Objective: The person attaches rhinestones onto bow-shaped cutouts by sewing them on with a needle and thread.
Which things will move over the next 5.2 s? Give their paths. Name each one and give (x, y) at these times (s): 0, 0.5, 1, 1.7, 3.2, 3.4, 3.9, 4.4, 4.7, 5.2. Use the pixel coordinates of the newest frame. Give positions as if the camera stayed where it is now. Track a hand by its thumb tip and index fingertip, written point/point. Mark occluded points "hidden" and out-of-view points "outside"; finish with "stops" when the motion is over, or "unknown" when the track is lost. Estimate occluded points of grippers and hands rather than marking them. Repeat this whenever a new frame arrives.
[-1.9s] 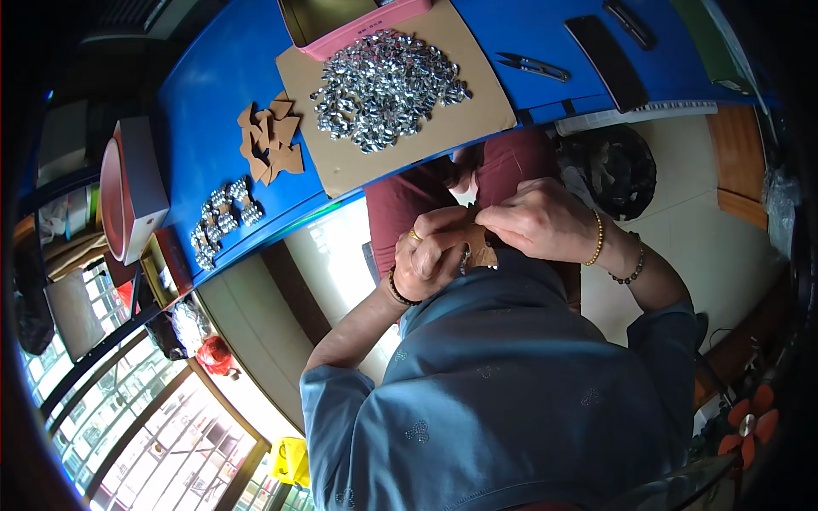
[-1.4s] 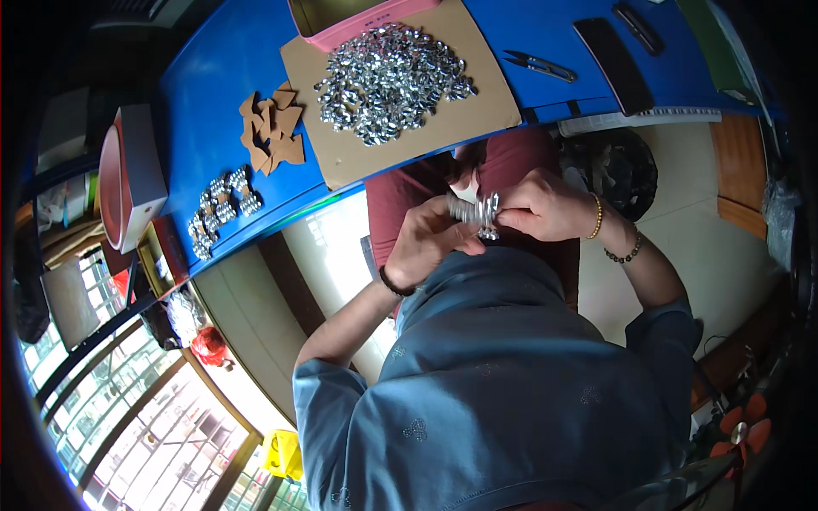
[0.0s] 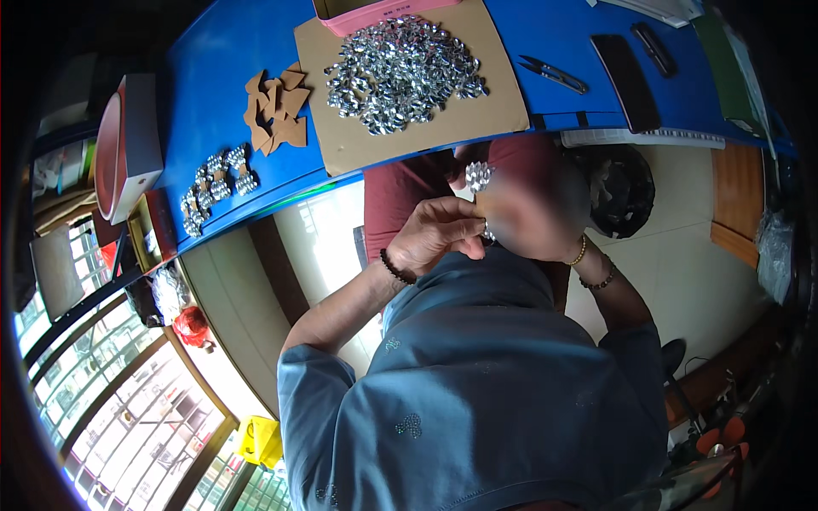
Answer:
bow-shaped cutout with rhinestones: (482, 202) (477, 187) (418, 151) (443, 154) (477, 187) (478, 190) (489, 200) (457, 197) (497, 276) (472, 234)
needle with thread: hidden hidden (508, 175) (462, 170) hidden (482, 206) hidden hidden hidden (475, 214)
left hand: (479, 226)/(486, 219) (477, 207)/(478, 199) (414, 173)/(414, 162) (452, 178)/(445, 168) (467, 202)/(466, 189) (468, 208)/(468, 193) (476, 223)/(480, 209) (441, 215)/(454, 203) (457, 252)/(480, 237) (459, 225)/(459, 213)
right hand: (499, 224)/(497, 220) (493, 218)/(496, 209) (518, 198)/(524, 198) (474, 179)/(471, 171) (490, 189)/(479, 188) (487, 190)/(475, 184) (507, 149)/(494, 150) (627, 147)/(622, 152) (606, 130)/(601, 129) (490, 216)/(490, 212)

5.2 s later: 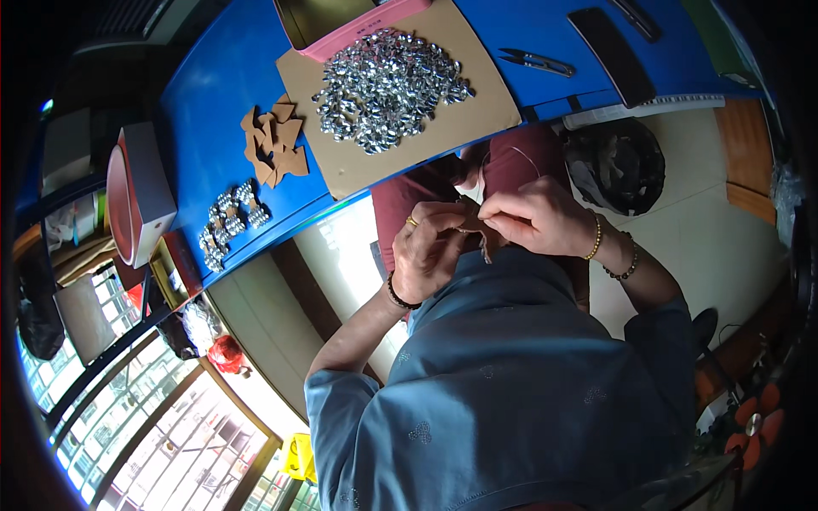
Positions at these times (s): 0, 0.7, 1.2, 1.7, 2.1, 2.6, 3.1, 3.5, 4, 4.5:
bow-shaped cutout with rhinestones: (478, 239) (485, 242) (484, 243) (485, 242) (484, 242) (503, 251) (504, 251) (499, 235) (487, 241) (477, 220)
needle with thread: (478, 220) (475, 230) hidden hidden hidden hidden hidden hidden (492, 235) (510, 188)
left hand: (465, 231)/(462, 221) (471, 235)/(467, 226) (472, 239)/(470, 227) (473, 238)/(471, 225) (474, 238)/(474, 226) (474, 235)/(479, 228) (471, 225)/(481, 225) (476, 216)/(481, 218) (485, 223)/(486, 223) (461, 221)/(461, 219)
right hand: (493, 219)/(492, 216) (496, 231)/(493, 230) (499, 229)/(495, 228) (500, 226)/(491, 226) (500, 229)/(493, 228) (502, 236)/(498, 229) (498, 252)/(495, 224) (534, 188)/(523, 173) (495, 233)/(503, 225) (531, 186)/(533, 189)

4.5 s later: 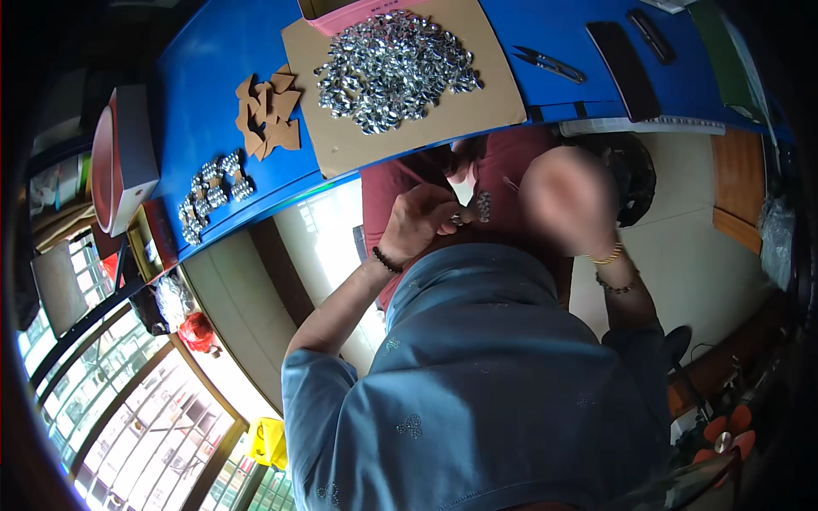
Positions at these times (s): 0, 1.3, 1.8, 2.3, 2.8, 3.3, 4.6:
bow-shaped cutout with rhinestones: (469, 213) (467, 182) (451, 173) (463, 195) (414, 166) (452, 213) (440, 190)
needle with thread: (511, 184) (466, 192) (469, 194) (472, 197) (476, 200) hidden hidden
left hand: (453, 213)/(452, 210) (460, 197)/(458, 192) (454, 203)/(439, 185) (459, 206)/(461, 191) (411, 176)/(411, 165) (444, 204)/(444, 195) (423, 188)/(432, 185)
right hand: (533, 185)/(534, 187) (477, 199)/(480, 201) (459, 187)/(461, 185) (480, 191)/(474, 193) (490, 207)/(482, 195) (482, 187)/(475, 197) (630, 160)/(621, 163)

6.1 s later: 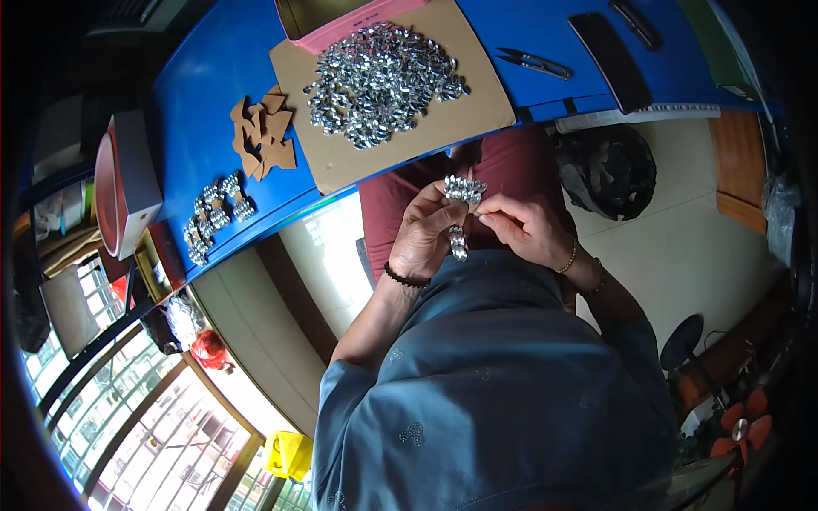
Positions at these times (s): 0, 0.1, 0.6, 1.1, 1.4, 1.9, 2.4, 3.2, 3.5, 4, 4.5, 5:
bow-shaped cutout with rhinestones: (460, 215) (460, 215) (459, 217) (464, 216) (462, 208) (463, 209) (331, 169) (302, 170) stops
needle with thread: (473, 213) (473, 214) (472, 214) (473, 213) hidden hidden hidden hidden (397, 153) (393, 153) (396, 154) (402, 165)
silver rhinestone: hidden hidden hidden hidden hidden hidden hidden hidden (382, 141) (391, 149) (395, 154) hidden
left hand: (460, 209)/(461, 187) (461, 209)/(461, 189) (457, 208)/(464, 189) (465, 206)/(467, 189) (463, 202)/(453, 181) (467, 206)/(461, 189) (342, 174)/(328, 164) (358, 137)/(358, 128) (373, 151)/(373, 141) (388, 160)/(388, 150) (388, 164)/(387, 153) (410, 179)/(412, 171)
right hand: (485, 219)/(479, 212) (485, 219)/(480, 212) (483, 217)/(479, 211) (482, 216)/(483, 212) (490, 204)/(494, 187) (498, 211)/(500, 207) (544, 173)/(539, 173) (430, 175)/(434, 179) (409, 156)/(410, 154) (410, 159)/(402, 151) (412, 158)/(406, 152) (412, 160)/(413, 155)

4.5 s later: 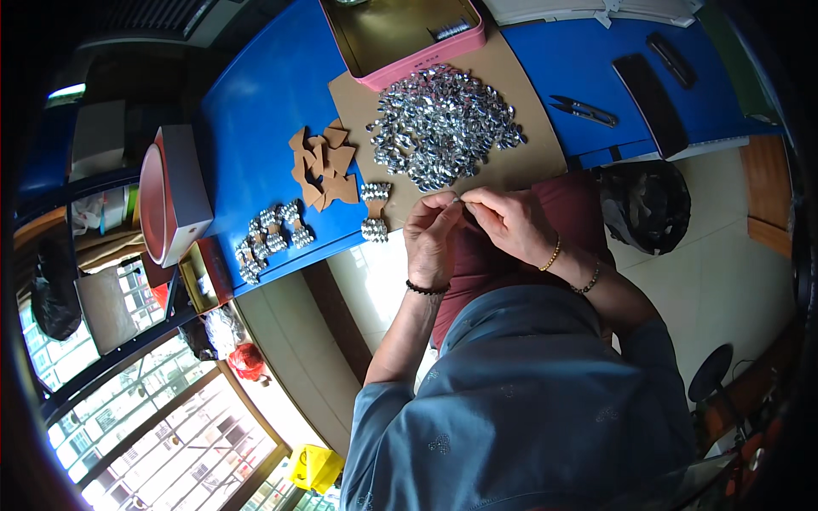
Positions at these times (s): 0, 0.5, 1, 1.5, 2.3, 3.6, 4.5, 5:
left hand: (450, 207)/(449, 196) (469, 222)/(471, 214) (416, 192)/(419, 185) (440, 205)/(443, 196) (456, 214)/(460, 207) (442, 207)/(443, 202) (449, 212)/(448, 209) (458, 219)/(456, 214)
right hand: (473, 204)/(468, 198) (473, 206)/(475, 201) (468, 211)/(470, 215) (464, 209)/(460, 205) (464, 212)/(469, 211) (468, 210)/(461, 204) (467, 213)/(465, 208) (474, 195)/(475, 197)

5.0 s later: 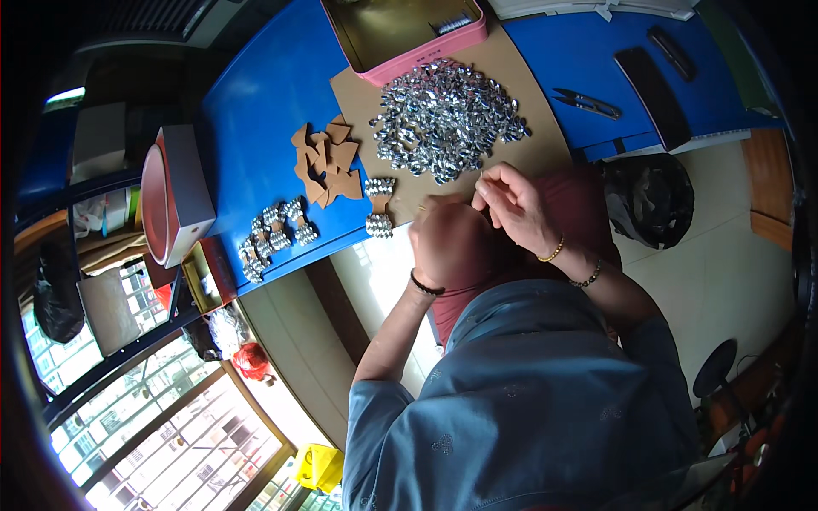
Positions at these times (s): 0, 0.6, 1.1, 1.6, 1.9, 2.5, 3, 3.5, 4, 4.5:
needle with thread: (478, 193) (456, 192) (456, 195) (465, 199) (480, 185) (462, 190) (458, 191) (455, 195) (459, 202) (444, 303)
left hand: (463, 214)/(460, 209) (439, 190)/(441, 188) (445, 199)/(448, 195) (464, 213)/(466, 207) (465, 209)/(463, 203) (443, 187)/(440, 182) (447, 192)/(449, 189) (444, 197)/(448, 192) (462, 212)/(463, 208) (390, 220)/(418, 228)
right hand: (479, 189)/(480, 191) (470, 198)/(469, 197) (472, 203)/(465, 197) (472, 197)/(474, 195) (482, 187)/(484, 189) (476, 197)/(476, 195) (474, 196)/(471, 192) (474, 201)/(465, 194) (465, 199)/(466, 198) (459, 303)/(458, 299)

